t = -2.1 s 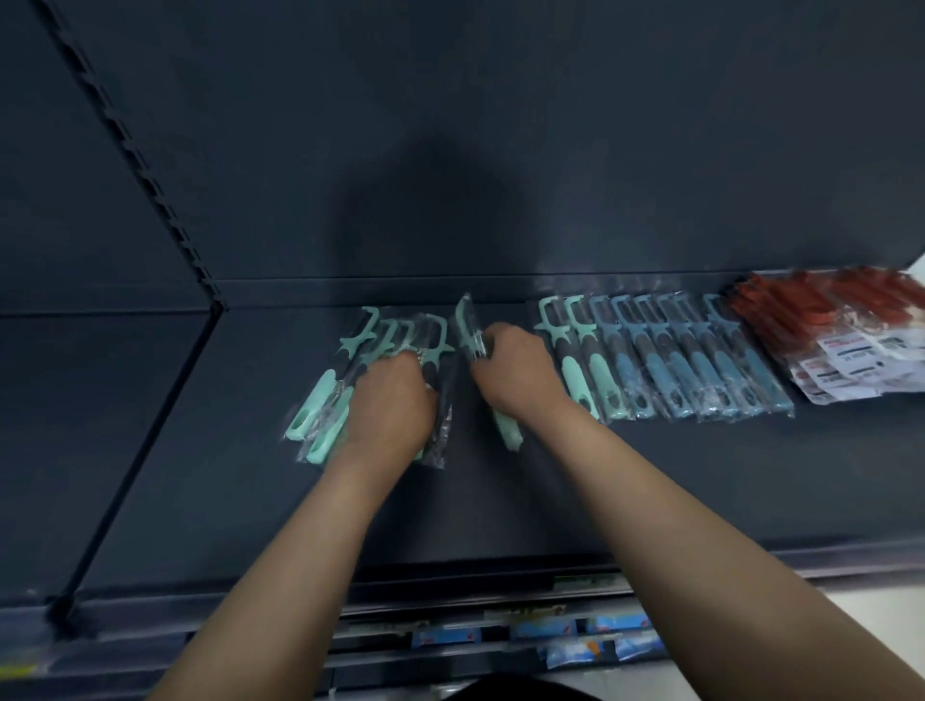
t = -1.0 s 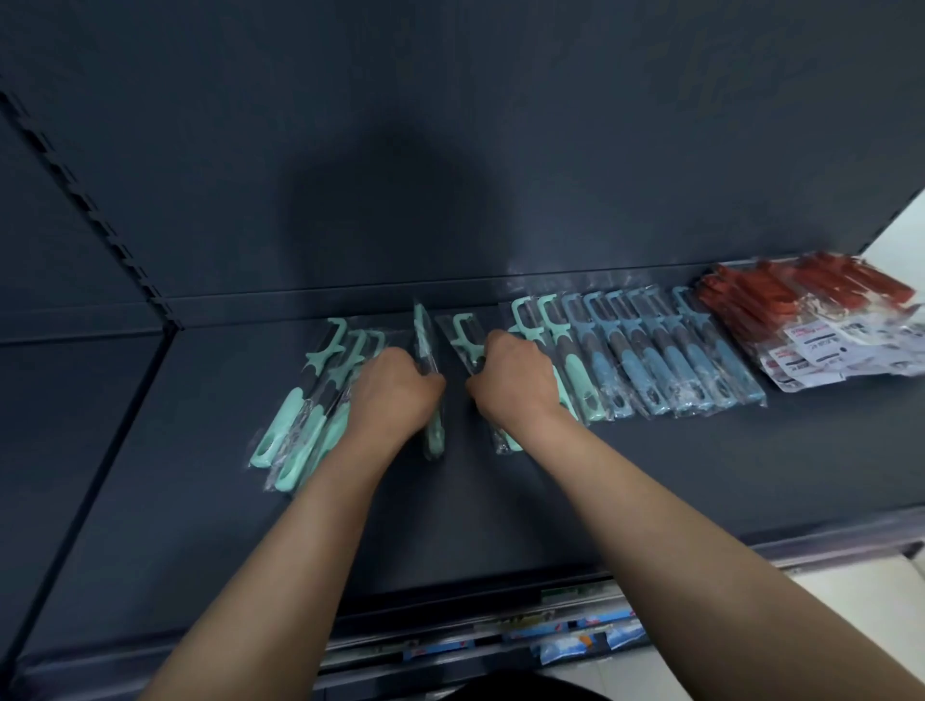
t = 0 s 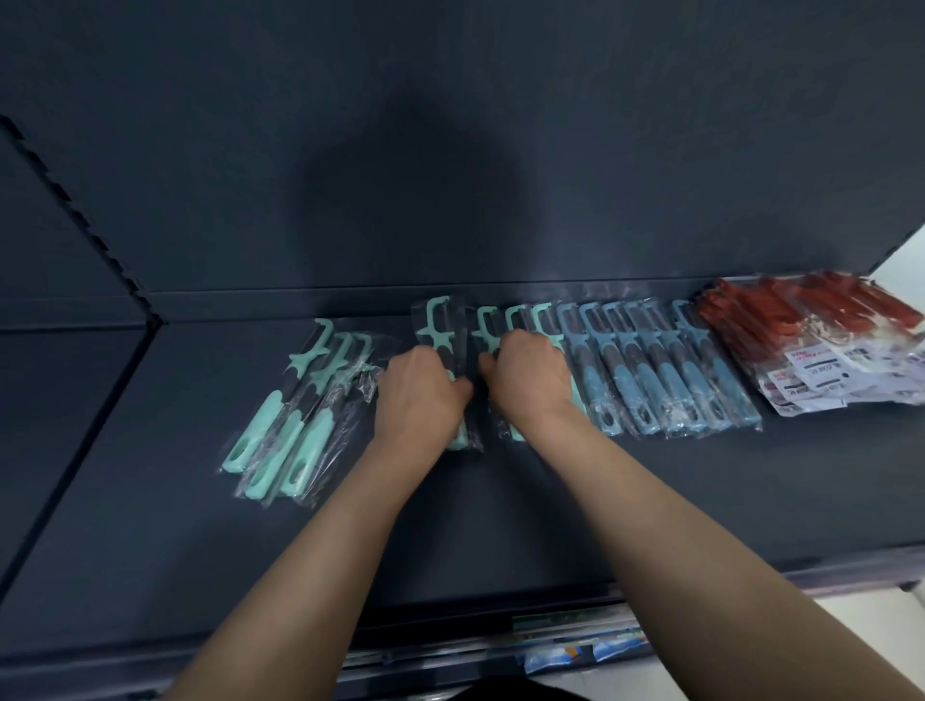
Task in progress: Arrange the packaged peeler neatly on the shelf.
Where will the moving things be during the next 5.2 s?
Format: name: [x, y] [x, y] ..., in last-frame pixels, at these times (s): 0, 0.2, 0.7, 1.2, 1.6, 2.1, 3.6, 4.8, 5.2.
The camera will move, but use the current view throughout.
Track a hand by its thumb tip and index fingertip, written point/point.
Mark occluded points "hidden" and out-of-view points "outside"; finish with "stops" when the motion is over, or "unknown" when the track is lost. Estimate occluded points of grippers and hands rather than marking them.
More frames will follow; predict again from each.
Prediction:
packaged green peeler: [448, 371] [456, 371] [478, 373] stops
packaged green peeler: [327, 412] [327, 412] [327, 412] [327, 412] [336, 411] [346, 405] [397, 395] [448, 376] [451, 377]
packaged green peeler: [299, 412] [299, 412] [299, 412] [299, 412] [304, 413] [316, 405] [321, 402] [404, 368] [424, 375]
packaged green peeler: [279, 395] [279, 395] [279, 395] [279, 395] [278, 393] [266, 396] [248, 400] stops
left hand: [459, 376]/[438, 389] [470, 372]/[448, 382] [494, 370]/[467, 362] [492, 356]/[460, 352] [307, 377]/[296, 366] [304, 403]/[289, 389] [277, 397]/[282, 388] [426, 367]/[391, 391] [437, 379]/[413, 380]
right hand: [491, 353]/[507, 359] [508, 355]/[510, 357] [520, 340]/[518, 342] [515, 348]/[512, 344] [359, 377]/[381, 375] [342, 385]/[346, 356] [385, 389]/[404, 379] [446, 360]/[452, 366] [472, 351]/[465, 357]

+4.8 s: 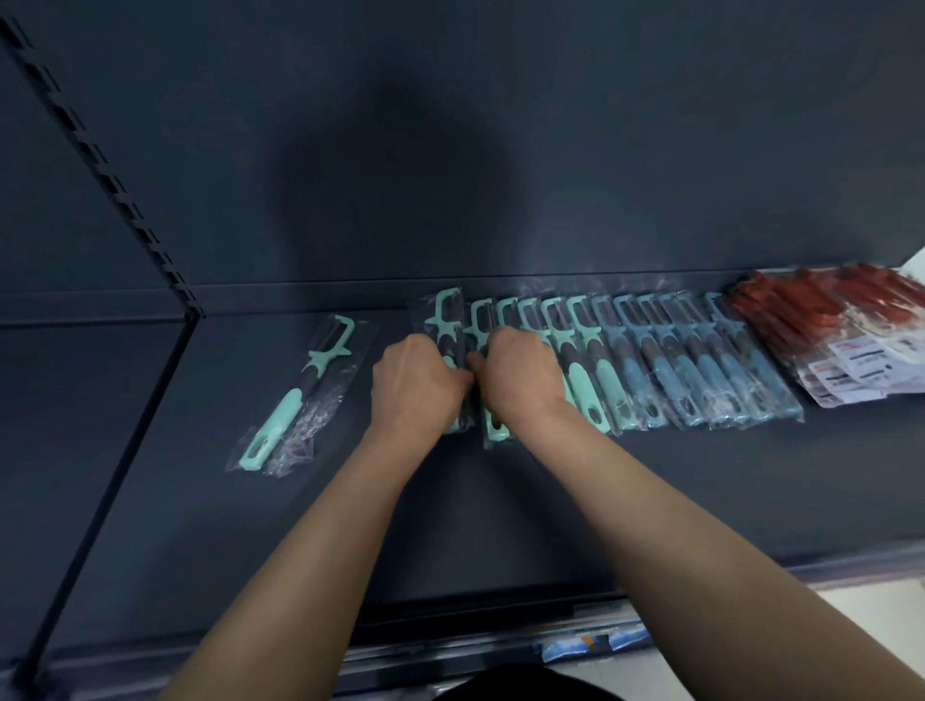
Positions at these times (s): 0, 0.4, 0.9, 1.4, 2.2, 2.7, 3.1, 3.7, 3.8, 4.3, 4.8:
packaged green peeler: [296, 392] [296, 392] [298, 392] [330, 380] [442, 368] [438, 374] stops
left hand: [473, 359]/[441, 383] [482, 371]/[459, 372] [377, 361]/[361, 356] [336, 383]/[315, 403] [437, 367]/[436, 380] [436, 372]/[418, 364] [441, 357]/[417, 368] [362, 370]/[337, 347] [339, 387]/[310, 357] outside outside
right hand: [488, 352]/[493, 358] [515, 343]/[506, 349] [442, 348]/[450, 350] [408, 360]/[414, 356] [472, 370]/[479, 384] [468, 369]/[457, 365] [469, 362]/[474, 363] [402, 369]/[419, 332] [376, 381]/[393, 337] [79, 518]/[106, 445] outside

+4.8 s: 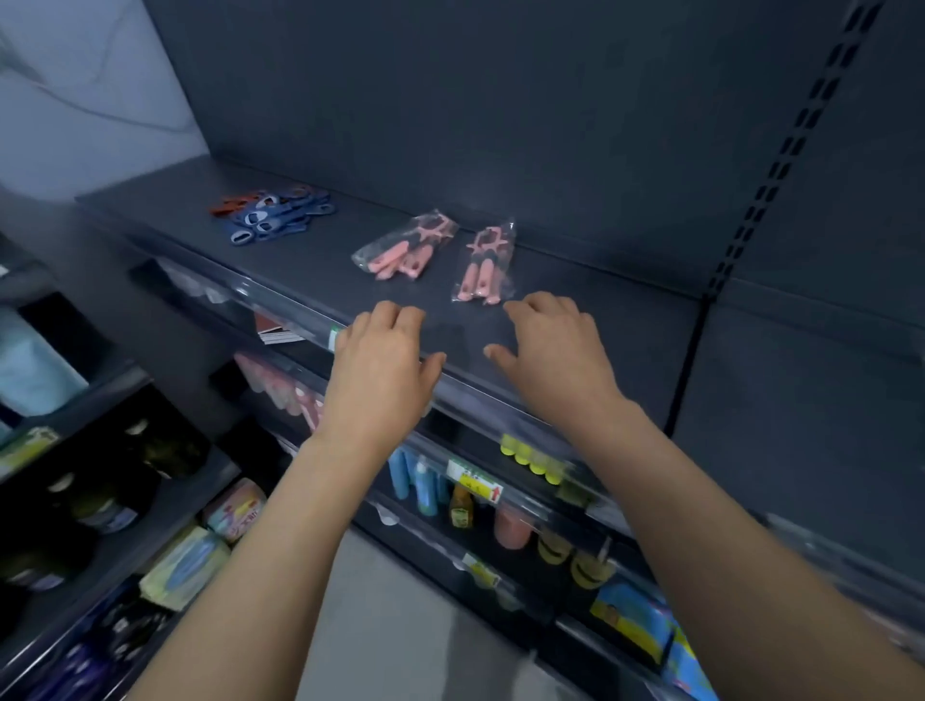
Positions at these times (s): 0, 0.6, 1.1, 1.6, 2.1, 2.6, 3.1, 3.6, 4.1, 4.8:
packaged pink peeler: [487, 263] [481, 261] [492, 277] [501, 292] [539, 303] [711, 375] [815, 422] [835, 407] [773, 390] [721, 363]
packaged pink peeler: [408, 247] [409, 242] [413, 252] [438, 265] [482, 270] [633, 329] [739, 368] [780, 367] [735, 363] [644, 333]
left hand: [438, 348]/[417, 312] [399, 263]/[388, 240] [422, 243]/[407, 229] [424, 265]/[412, 233] [452, 272]/[452, 258] [622, 346]/[619, 318] [756, 386]/[751, 360] [816, 387]/[801, 362] [784, 380]/[756, 353] [671, 315]/[648, 333]
right hand: [486, 341]/[506, 309] [438, 262]/[457, 247] [463, 253]/[490, 243] [460, 272]/[497, 257] [493, 282]/[523, 270] [673, 365]/[711, 346] [789, 408]/[835, 393] [836, 395]/[867, 378] [796, 380]/[804, 367] [744, 340]/[738, 348]

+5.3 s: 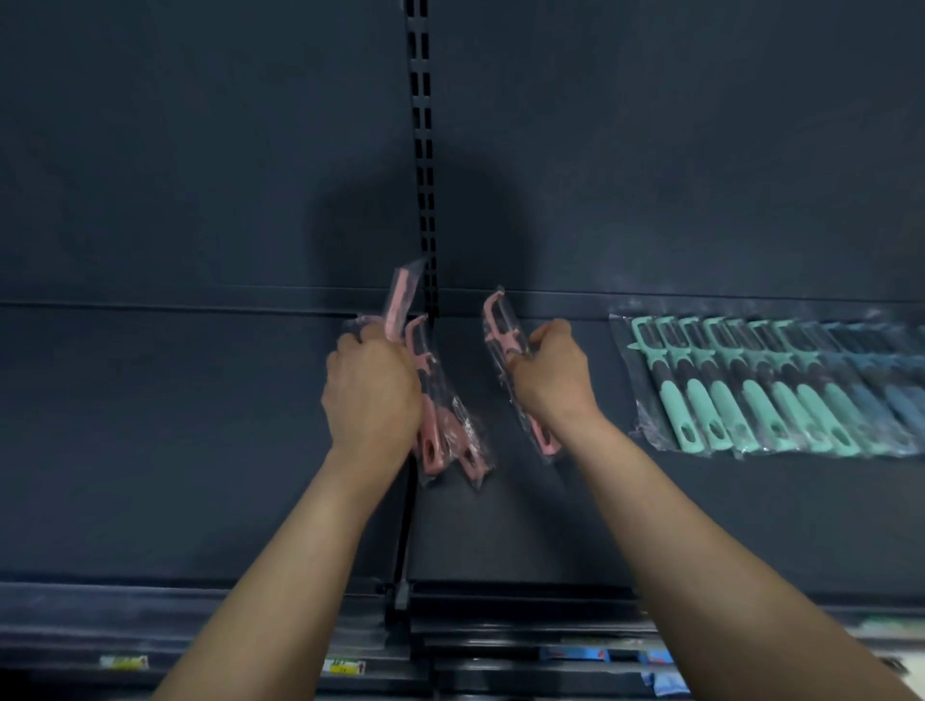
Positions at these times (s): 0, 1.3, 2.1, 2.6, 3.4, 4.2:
packaged pink peeler: [520, 373] [578, 364] [614, 374] [629, 378] stops
packaged pink peeler: [426, 395] [426, 395] [531, 381] [595, 376] [605, 383] [603, 382]
packaged pink peeler: [384, 354] [419, 364] [442, 385] [442, 385] [442, 385] [437, 392]
left hand: [383, 336]/[375, 341] [439, 352]/[414, 334] [533, 364]/[520, 359] [603, 363]/[587, 343] [601, 359]/[597, 362] [402, 368]/[394, 366]
right hand: [518, 348]/[534, 338] [574, 335]/[589, 333] [612, 347]/[625, 339] [651, 357]/[651, 335] [642, 359]/[628, 376] [424, 366]/[422, 362]

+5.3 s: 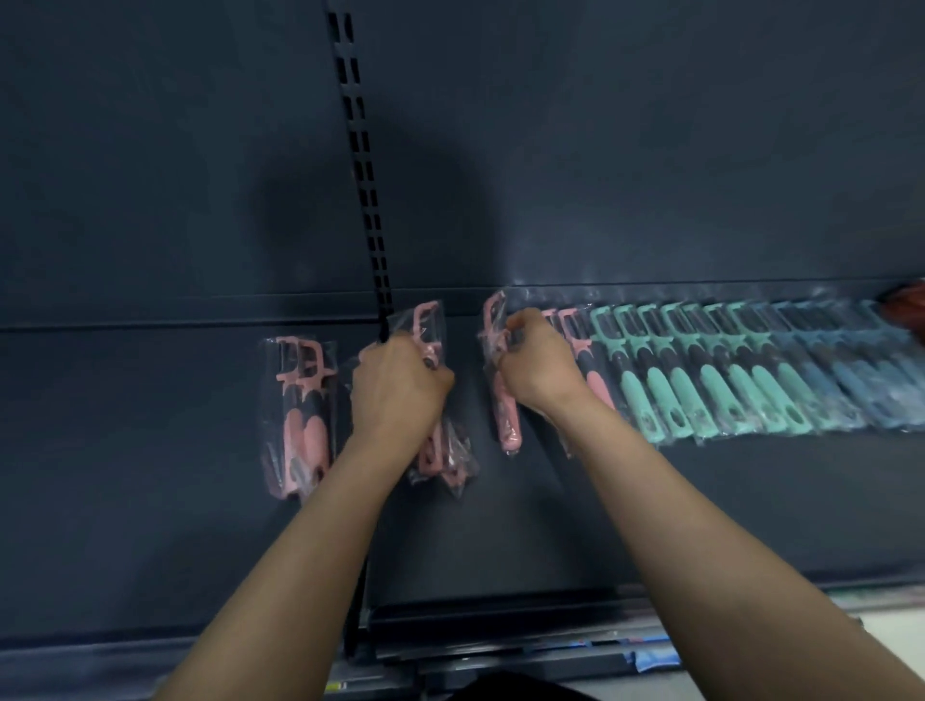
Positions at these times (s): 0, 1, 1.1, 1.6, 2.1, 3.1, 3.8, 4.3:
packaged pink peeler: [500, 374] [538, 379] stops
packaged pink peeler: [429, 386] [502, 376] [501, 375] [509, 375] stops
packaged pink peeler: [431, 432] [431, 432] [431, 432] [431, 432] [422, 413] [412, 409] [494, 386] [496, 378]
packaged pink peeler: [314, 416] [314, 416] [314, 416] [314, 416] [314, 416] [297, 419] [441, 385] [455, 376]
left hand: [438, 364]/[421, 362] [506, 358]/[497, 367] [504, 358]/[497, 368] [506, 345]/[497, 350] [448, 344]/[441, 342] [291, 412]/[291, 400] [437, 382]/[443, 378] [455, 370]/[457, 362]
right hand: [508, 352]/[510, 326] [554, 359]/[546, 359] [569, 349]/[554, 346] [545, 361]/[541, 362] [485, 347]/[485, 341] [402, 392]/[408, 374] [494, 371]/[501, 360] [493, 360]/[497, 354]

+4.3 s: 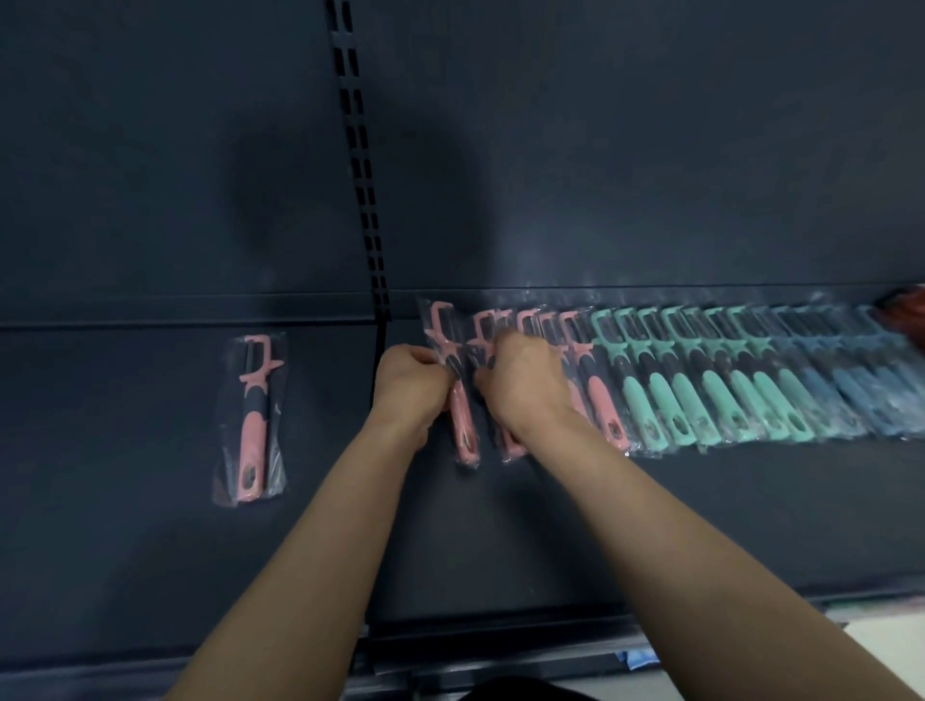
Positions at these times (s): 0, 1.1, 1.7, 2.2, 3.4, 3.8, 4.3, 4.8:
packaged pink peeler: [253, 416] [253, 416] [261, 412] [346, 383] [426, 385] stops
left hand: [455, 375]/[457, 367] [448, 362]/[447, 361] [271, 403]/[231, 396] [345, 392]/[338, 409] [422, 380]/[423, 372] [422, 378]/[419, 378] [415, 364]/[408, 358] [425, 369]/[421, 342]
right hand: [494, 365]/[498, 358] [518, 358]/[503, 346] [374, 374]/[379, 355] [402, 378]/[406, 356] [465, 382]/[486, 378] [472, 379]/[485, 371] [515, 384]/[527, 365] [506, 395]/[524, 365]

